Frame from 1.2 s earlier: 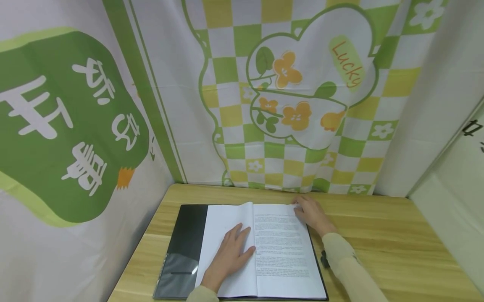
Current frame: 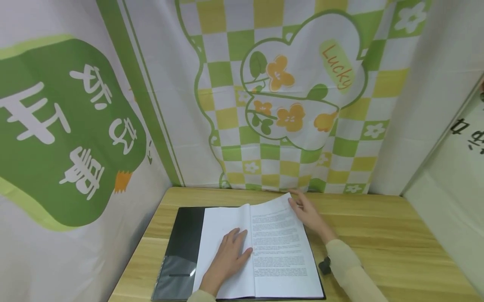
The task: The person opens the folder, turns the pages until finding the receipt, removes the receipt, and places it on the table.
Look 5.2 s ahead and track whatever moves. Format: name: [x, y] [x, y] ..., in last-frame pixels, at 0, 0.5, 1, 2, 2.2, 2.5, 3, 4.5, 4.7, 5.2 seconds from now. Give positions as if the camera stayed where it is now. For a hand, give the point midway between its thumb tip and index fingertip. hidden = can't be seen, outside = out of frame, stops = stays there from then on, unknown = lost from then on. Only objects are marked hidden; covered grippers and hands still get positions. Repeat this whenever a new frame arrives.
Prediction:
white printed page: [279, 245] [278, 243] [275, 240] [261, 234] [257, 232] [253, 232] [246, 235] [237, 243] [238, 243] [233, 245]
left hand: [251, 237] [251, 237] [263, 226] [267, 226] [261, 223] [253, 221] [247, 226] [234, 246] [240, 241] [243, 241]
right hand: [292, 194] [290, 205] [283, 210] [269, 226] [264, 230] [256, 235] [254, 241] [250, 255] [250, 255] [269, 242]

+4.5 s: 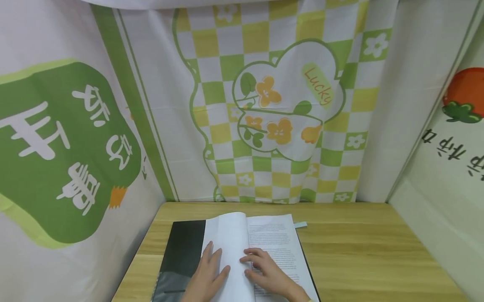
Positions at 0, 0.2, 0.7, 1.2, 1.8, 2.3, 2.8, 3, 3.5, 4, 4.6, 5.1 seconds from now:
left hand: [229, 257] [235, 252] [239, 251] [235, 259] [231, 264] stops
right hand: [246, 264] [246, 264] [264, 251] [286, 221] [286, 214] [286, 213] [286, 210] [286, 210] [290, 204] [290, 205] [287, 210] [288, 211]

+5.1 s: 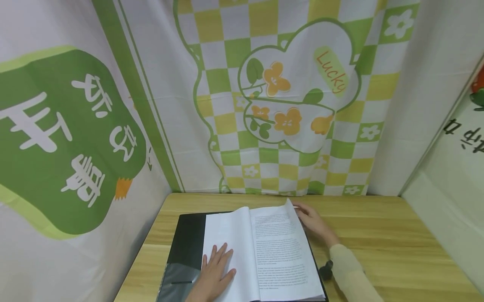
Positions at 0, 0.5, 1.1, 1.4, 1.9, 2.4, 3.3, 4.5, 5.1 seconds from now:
white printed page: [281, 249] [279, 249] [276, 248] [273, 246] [263, 240] [259, 238] [247, 246] [235, 251] [235, 251]
right hand: [295, 205] [291, 205] [291, 204] [288, 204] [276, 211] [267, 221] [257, 231] [301, 219] [308, 213]

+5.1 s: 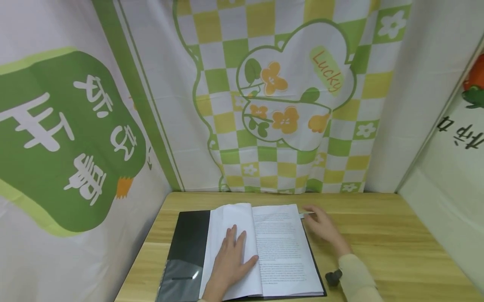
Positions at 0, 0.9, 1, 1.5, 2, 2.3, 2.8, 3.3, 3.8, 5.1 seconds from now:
white printed page: [283, 247] [281, 237] [280, 237] [278, 236] [281, 237] [282, 238] [282, 242] [277, 250] [277, 249] [266, 233]
left hand: [254, 242] [257, 248] [257, 248] [256, 250] [256, 250] [255, 251] [255, 252] [254, 253] [254, 253] [250, 258]
right hand: [306, 210] [298, 203] [298, 202] [298, 201] [294, 206] [296, 208] [295, 212] [291, 215] [290, 215] [273, 224]

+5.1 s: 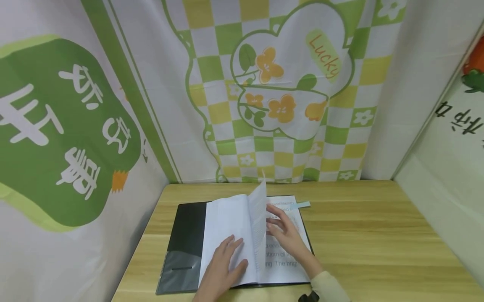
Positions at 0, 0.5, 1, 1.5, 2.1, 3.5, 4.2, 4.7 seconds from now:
white printed page: [259, 228] [248, 230] [245, 230] [243, 231] [236, 234] [233, 238] stops
left hand: [248, 248] [250, 230] [245, 225] [239, 232] [238, 242] [237, 249] stops
right hand: [270, 214] [258, 222] [251, 229] [251, 233] [253, 233] [295, 217] [294, 219] [293, 211]

